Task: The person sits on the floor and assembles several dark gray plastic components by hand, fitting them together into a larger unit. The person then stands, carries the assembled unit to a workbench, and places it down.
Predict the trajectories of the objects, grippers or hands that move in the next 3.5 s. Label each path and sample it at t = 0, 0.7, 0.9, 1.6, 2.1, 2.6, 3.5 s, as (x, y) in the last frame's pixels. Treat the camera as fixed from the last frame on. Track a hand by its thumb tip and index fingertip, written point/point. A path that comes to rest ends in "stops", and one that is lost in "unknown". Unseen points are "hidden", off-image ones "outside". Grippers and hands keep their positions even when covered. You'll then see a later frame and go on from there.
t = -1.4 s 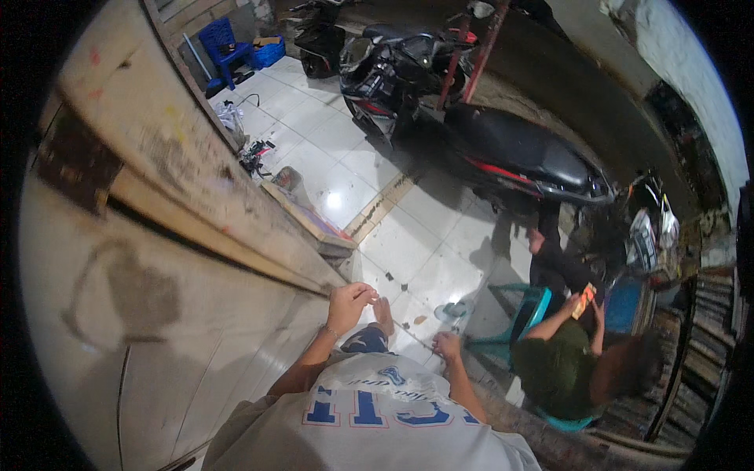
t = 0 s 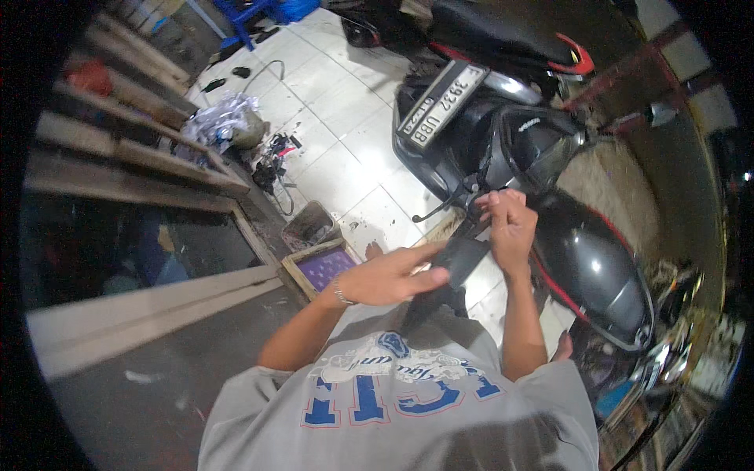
left hand: (441, 273)/(443, 244) (425, 274)/(435, 262) (398, 184)/(419, 193) (318, 71)/(317, 74) (381, 4)/(384, 6) outside/(458, 1) (513, 48)/(507, 42)
right hand: (491, 196)/(484, 207) (473, 213)/(487, 226) (476, 208)/(485, 206) (493, 76)/(520, 99) (487, 106)/(501, 123) (511, 69)/(526, 83) (658, 54)/(672, 72)

